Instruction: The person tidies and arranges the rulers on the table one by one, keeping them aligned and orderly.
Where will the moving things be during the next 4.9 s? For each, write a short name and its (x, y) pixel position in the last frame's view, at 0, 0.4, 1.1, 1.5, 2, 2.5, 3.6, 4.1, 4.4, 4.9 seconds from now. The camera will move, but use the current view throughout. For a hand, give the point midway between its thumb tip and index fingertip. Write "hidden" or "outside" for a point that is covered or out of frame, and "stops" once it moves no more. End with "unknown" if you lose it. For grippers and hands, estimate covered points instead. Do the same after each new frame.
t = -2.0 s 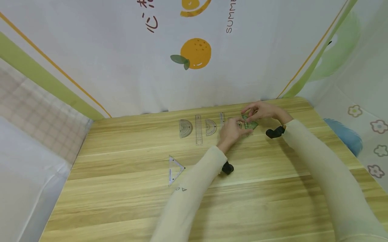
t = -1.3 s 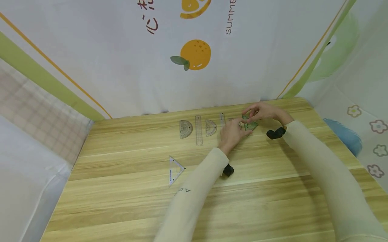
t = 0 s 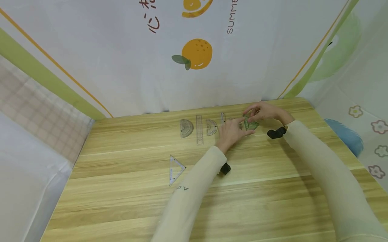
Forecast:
right hand: (244, 117) (243, 118) (243, 118) (242, 118) (243, 118) (243, 117) (243, 115) (245, 112) (246, 109) (249, 108)

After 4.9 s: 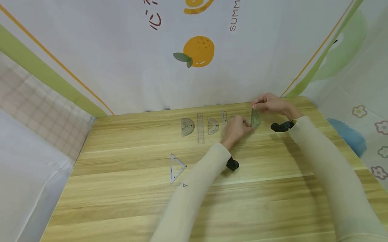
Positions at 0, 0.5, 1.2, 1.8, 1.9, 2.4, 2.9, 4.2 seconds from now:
green transparent set square: (255, 119) (257, 116) (254, 115) (243, 116) (241, 117) (236, 120) (233, 122) (225, 134)
left hand: (250, 129) (253, 125) (251, 124) (238, 128) (236, 128) (228, 131) (224, 134) (217, 149)
right hand: (251, 107) (251, 103) (250, 103) (235, 103) (234, 103) (230, 106) (227, 108) (218, 120)

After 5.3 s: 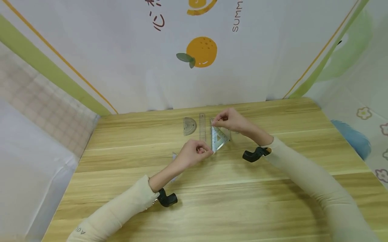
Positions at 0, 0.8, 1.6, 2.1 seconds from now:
green transparent set square: (218, 138) (218, 140) (210, 143) (205, 145)
left hand: (209, 154) (209, 155) (201, 159) (195, 162)
right hand: (210, 126) (211, 126) (203, 130) (198, 132)

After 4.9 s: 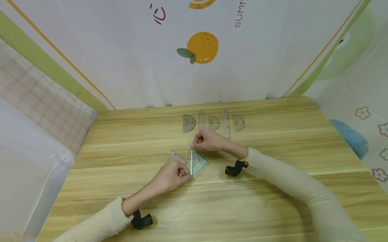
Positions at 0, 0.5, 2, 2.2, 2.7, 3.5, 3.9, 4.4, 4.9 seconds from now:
left hand: (188, 179) (188, 180) (187, 180) (187, 180) (186, 180) (186, 178) (185, 172) (183, 166) (186, 159)
right hand: (190, 149) (190, 150) (189, 151) (189, 151) (189, 151) (190, 150) (193, 148) (195, 147) (198, 145)

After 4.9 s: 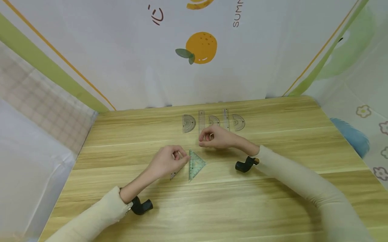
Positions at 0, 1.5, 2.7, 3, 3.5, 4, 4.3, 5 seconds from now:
left hand: (185, 159) (189, 143) (174, 132) (173, 130) (172, 129) (173, 128) (175, 127) (179, 127)
right hand: (197, 145) (202, 135) (194, 122) (194, 122) (193, 121) (192, 119) (190, 118) (188, 119)

